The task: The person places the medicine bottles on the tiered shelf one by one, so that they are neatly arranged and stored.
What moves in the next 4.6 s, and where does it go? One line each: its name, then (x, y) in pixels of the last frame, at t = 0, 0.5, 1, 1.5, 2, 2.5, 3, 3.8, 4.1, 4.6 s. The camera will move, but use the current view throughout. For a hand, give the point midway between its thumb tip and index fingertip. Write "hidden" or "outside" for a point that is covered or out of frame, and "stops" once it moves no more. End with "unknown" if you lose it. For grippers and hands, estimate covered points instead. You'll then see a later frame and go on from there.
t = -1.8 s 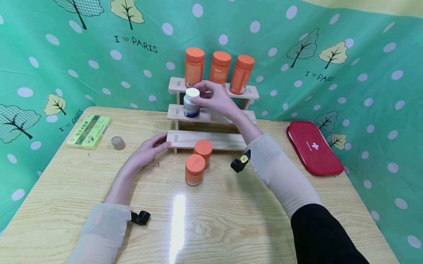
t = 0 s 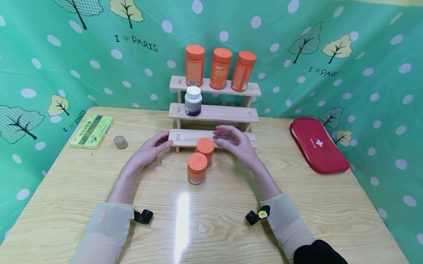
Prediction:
orange medicine bottle: (205, 151) (205, 151) (205, 151) (205, 152) (207, 151) (212, 145) (218, 129) (220, 102) stops
right hand: (214, 134) (207, 142) (203, 146) (202, 146) (204, 145) (212, 136) (218, 118) (220, 88) stops

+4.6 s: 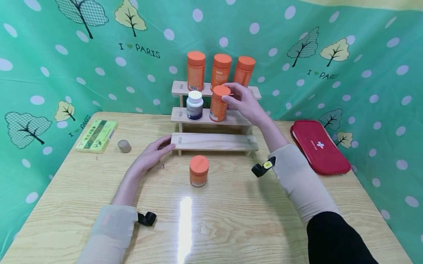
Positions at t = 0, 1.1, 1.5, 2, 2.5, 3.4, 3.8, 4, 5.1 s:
orange medicine bottle: (199, 171) (199, 171) (199, 171) (199, 171) (199, 171) (199, 171) (199, 170) (201, 168) (247, 114)
right hand: (219, 91) (227, 96) (231, 117) (221, 127) (208, 143) (194, 168) (194, 166) (197, 162) (248, 102)

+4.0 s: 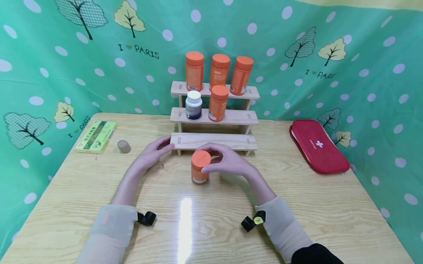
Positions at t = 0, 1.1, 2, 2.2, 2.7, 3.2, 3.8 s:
orange medicine bottle: (200, 167) (246, 114) (242, 100) (242, 101) (241, 104) stops
right hand: (196, 162) (246, 102) (241, 87) (241, 88) (240, 93) stops

